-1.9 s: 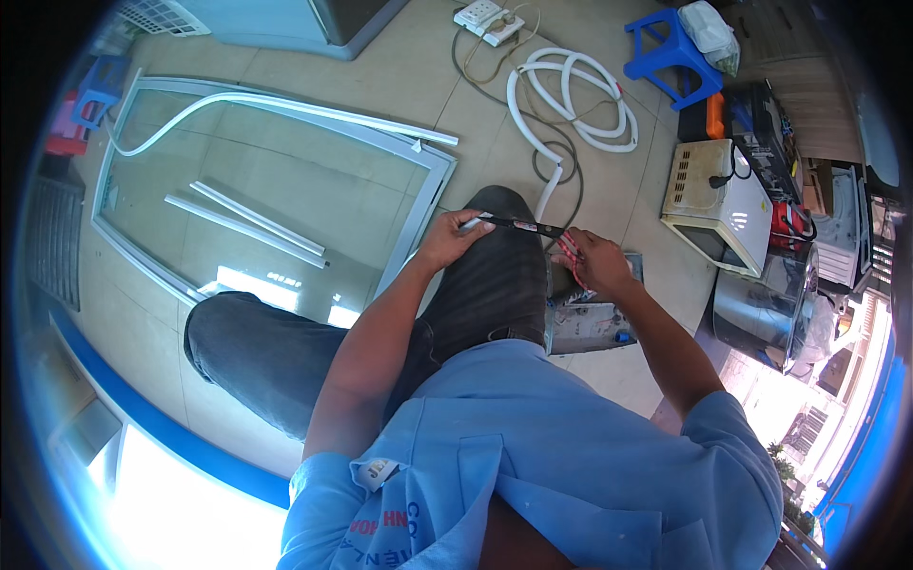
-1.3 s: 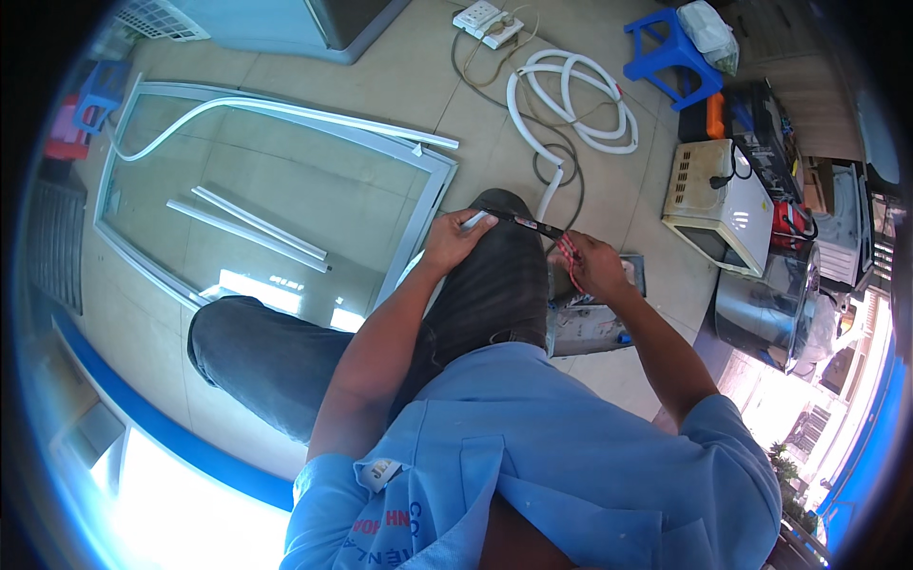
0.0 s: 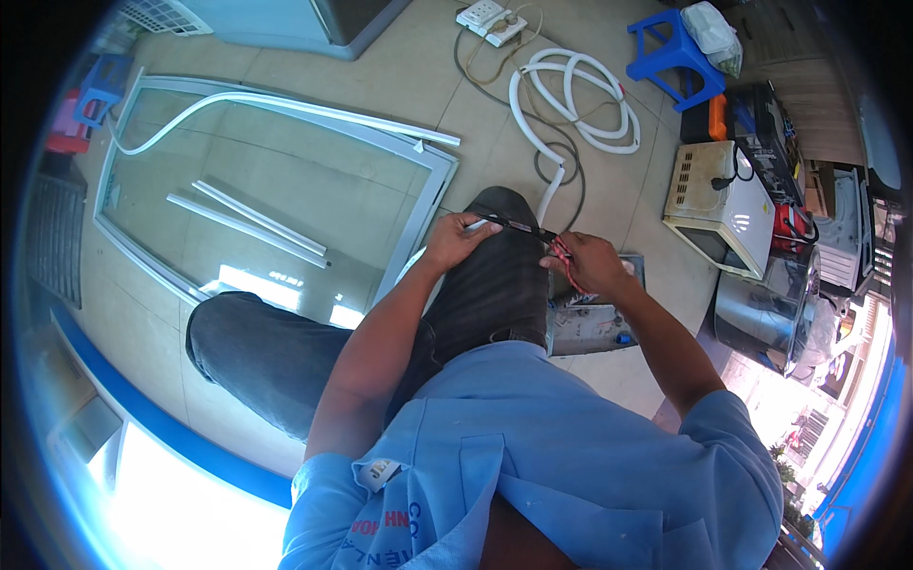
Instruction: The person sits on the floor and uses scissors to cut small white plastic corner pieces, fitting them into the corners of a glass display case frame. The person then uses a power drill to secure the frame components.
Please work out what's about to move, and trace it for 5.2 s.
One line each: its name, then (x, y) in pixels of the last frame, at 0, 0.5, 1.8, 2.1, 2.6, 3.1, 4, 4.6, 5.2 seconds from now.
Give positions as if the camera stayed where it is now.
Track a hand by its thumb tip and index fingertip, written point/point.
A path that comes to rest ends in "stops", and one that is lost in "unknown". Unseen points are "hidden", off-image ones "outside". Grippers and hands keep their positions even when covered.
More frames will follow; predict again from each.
red-handled scissors: (548, 237) (567, 218) (527, 150) (534, 149) (534, 141) (535, 143) (524, 106) (494, 151) (491, 139)
shorter white gasket strip: (412, 264) (413, 262) (415, 248) (416, 252) (415, 221) (416, 222) (419, 237) stops
left hand: (497, 230)/(492, 228) (498, 230)/(491, 226) (459, 189)/(457, 172) (470, 194)/(460, 193) (477, 192)/(468, 189) (479, 193)/(468, 191) (456, 182)/(447, 165) (453, 182)/(453, 172) (434, 225)/(426, 217)
right hand: (545, 264)/(565, 249) (561, 246)/(581, 237) (520, 172)/(540, 168) (555, 157)/(555, 143) (556, 140)/(551, 126) (557, 142)/(554, 129) (541, 116)/(536, 105) (489, 174)/(504, 169) (483, 162)/(485, 149)

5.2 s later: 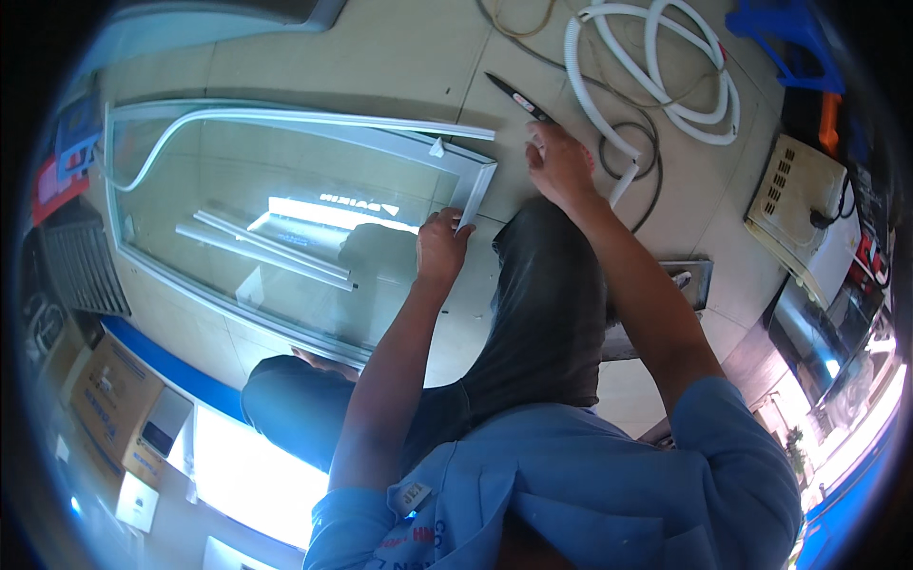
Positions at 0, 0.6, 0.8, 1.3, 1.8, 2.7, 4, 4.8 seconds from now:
red-handled scissors: (539, 115) (548, 121) (548, 121) (553, 123) (598, 141) (597, 250) (585, 264) (598, 266)
shorter white gasket strip: (455, 245) (447, 268) (443, 264) (436, 267) (436, 281) stops
left hand: (469, 229)/(459, 218) (477, 218)/(469, 206) (490, 211)/(478, 192) (493, 192)/(491, 190) (507, 216)/(500, 209) (531, 266)/(526, 251) (523, 251)/(525, 250) (529, 257)/(530, 258)
right hand: (529, 149)/(532, 129) (499, 171)/(504, 164) (498, 171)/(506, 160) (570, 160)/(566, 135) (597, 198)/(609, 160) (618, 309)/(628, 255) (593, 295)/(621, 277) (600, 300)/(631, 282)

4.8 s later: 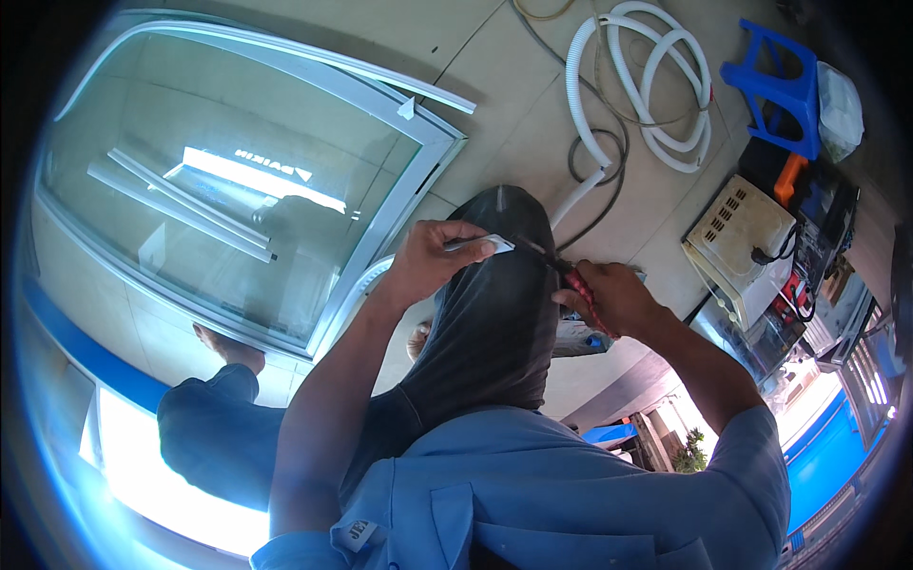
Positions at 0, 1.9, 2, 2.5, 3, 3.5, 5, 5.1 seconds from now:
red-handled scissors: (561, 266) (541, 119) stops
shorter white gasket strip: (375, 269) (409, 243) (408, 244) (377, 251) (373, 257) (356, 268) (359, 274) (360, 276)
left hand: (492, 248)/(489, 248) (443, 164)/(430, 158) (441, 167)/(427, 159) (416, 208)/(403, 206) (407, 243)/(389, 223) (387, 258)/(380, 251) (426, 205)/(401, 200) (431, 204)/(406, 198)
right hand: (556, 301)/(585, 286) (476, 167)/(499, 147) (468, 166)/(491, 149) (450, 155)/(460, 153) (461, 184)/(458, 157) (461, 169)/(458, 160) (446, 147)/(457, 156) (444, 147)/(456, 156)

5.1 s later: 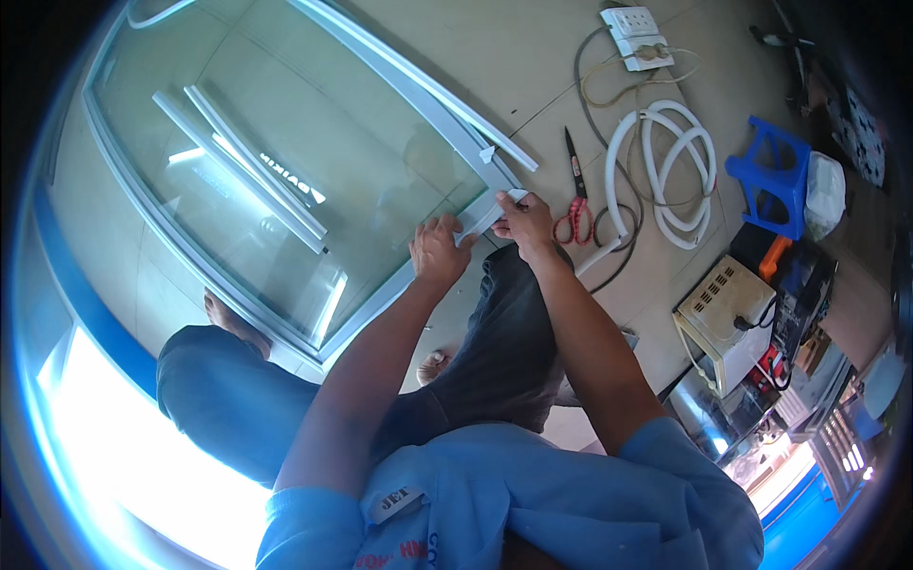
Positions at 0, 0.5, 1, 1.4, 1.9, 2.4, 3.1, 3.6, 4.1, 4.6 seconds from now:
shorter white gasket strip: (415, 284) (428, 272) (469, 277) stops
long white gasket strip: (342, 23) (342, 23) (342, 23) (342, 23) (342, 23) (321, 7) (195, 83) (215, 119) (266, 140) (257, 141)
small white triangular plastic piece: (486, 154) (486, 154) (486, 154) (478, 150) (524, 213) (554, 168) stops
left hand: (477, 241)/(456, 231) (483, 227)/(463, 224) (433, 188)/(423, 182) (472, 157)/(462, 141) (511, 224)/(510, 202) (491, 146)/(502, 140) (470, 224)/(499, 231) (471, 243)/(491, 221) (466, 306)/(463, 288) (514, 250)/(509, 245)
right hand: (497, 195)/(503, 205) (495, 203)/(505, 220) (506, 210)/(520, 212) (510, 208)/(511, 222) (522, 208)/(516, 206) (609, 307)/(604, 303) (599, 297)/(576, 279) (516, 249)/(509, 242) (499, 303)/(482, 296) (577, 233)/(588, 221)

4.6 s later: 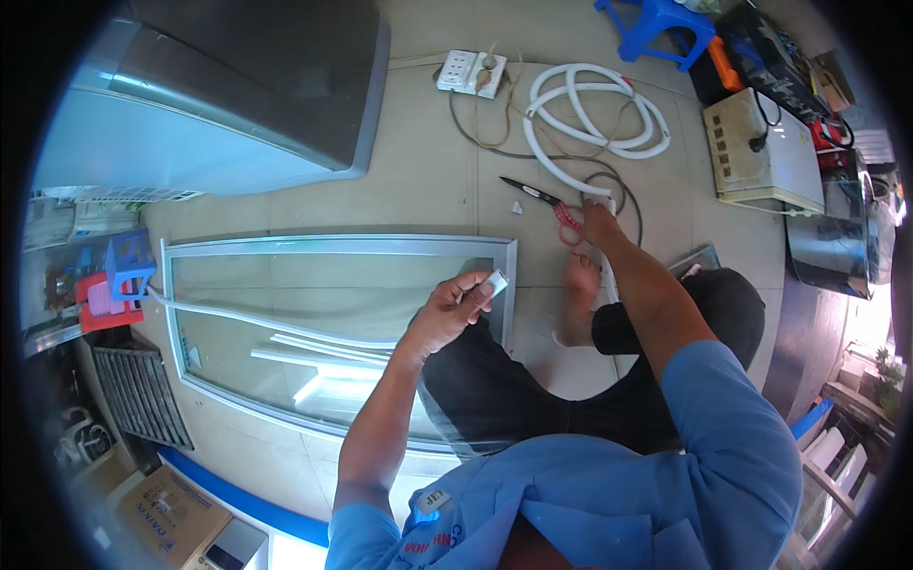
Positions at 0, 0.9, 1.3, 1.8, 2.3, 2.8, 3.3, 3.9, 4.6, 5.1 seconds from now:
red-handled scissors: (553, 202) (554, 209) (554, 303) (546, 314) (545, 314) (546, 321) (555, 318) (556, 321) (560, 316) (544, 244)
long white gasket strip: (328, 336) (329, 325) (337, 325) (340, 332) (340, 332) (337, 333) (342, 337) (343, 336) (347, 335) (328, 328)
left hand: (495, 289)/(502, 287) (495, 257)/(497, 256) (520, 247)/(521, 253) (530, 269)/(524, 272) (528, 268)/(523, 268) (527, 270)/(523, 280) (544, 274)/(539, 282) (545, 280)/(538, 287) (550, 284)/(544, 291) (525, 268)/(523, 267)
right hand: (580, 228)/(580, 212) (556, 221)/(564, 205) (544, 352)/(549, 326) (531, 367)/(535, 349) (530, 367)/(534, 342) (528, 359)/(542, 346) (532, 350)/(553, 350) (530, 362)/(549, 347) (538, 340)/(555, 345) (526, 265)/(540, 288)

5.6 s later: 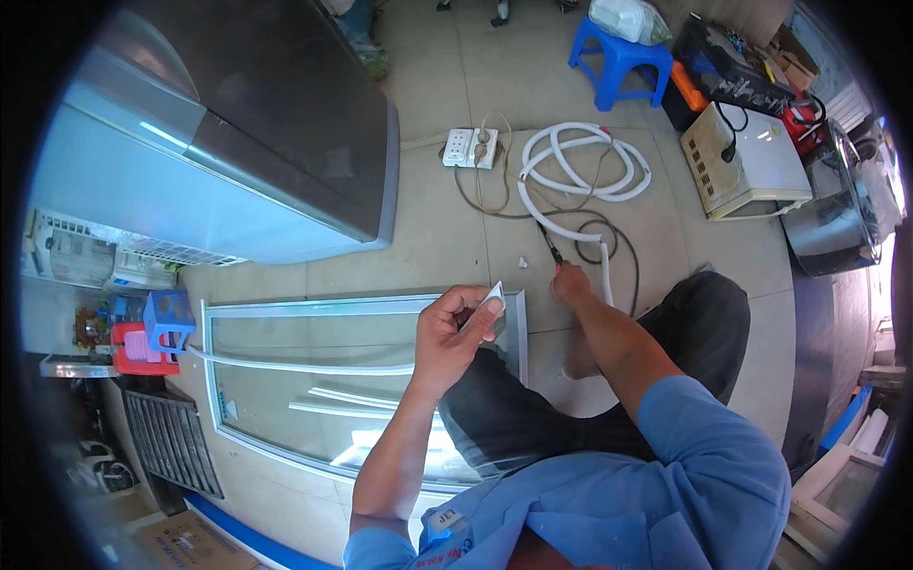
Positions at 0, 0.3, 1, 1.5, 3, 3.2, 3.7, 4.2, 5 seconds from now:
long white gasket strip: (357, 370) (354, 372) (346, 365) (447, 351) (388, 343) (381, 339) (395, 339) (416, 344) (401, 342)
left hand: (496, 304)/(495, 302) (495, 298)/(491, 285) (509, 302)/(503, 255) (520, 289)/(523, 253) (544, 334)/(549, 299) (544, 333)/(549, 299) (549, 338)/(563, 307) (549, 358)/(557, 342) (537, 352)/(541, 334)
right hand: (554, 279)/(561, 277) (530, 271)/(534, 271) (531, 308)/(534, 273) (541, 283)/(556, 245) (580, 306)/(568, 293) (570, 311)/(556, 303) (575, 313)/(574, 306) (583, 348)/(580, 340) (570, 339)/(559, 328)

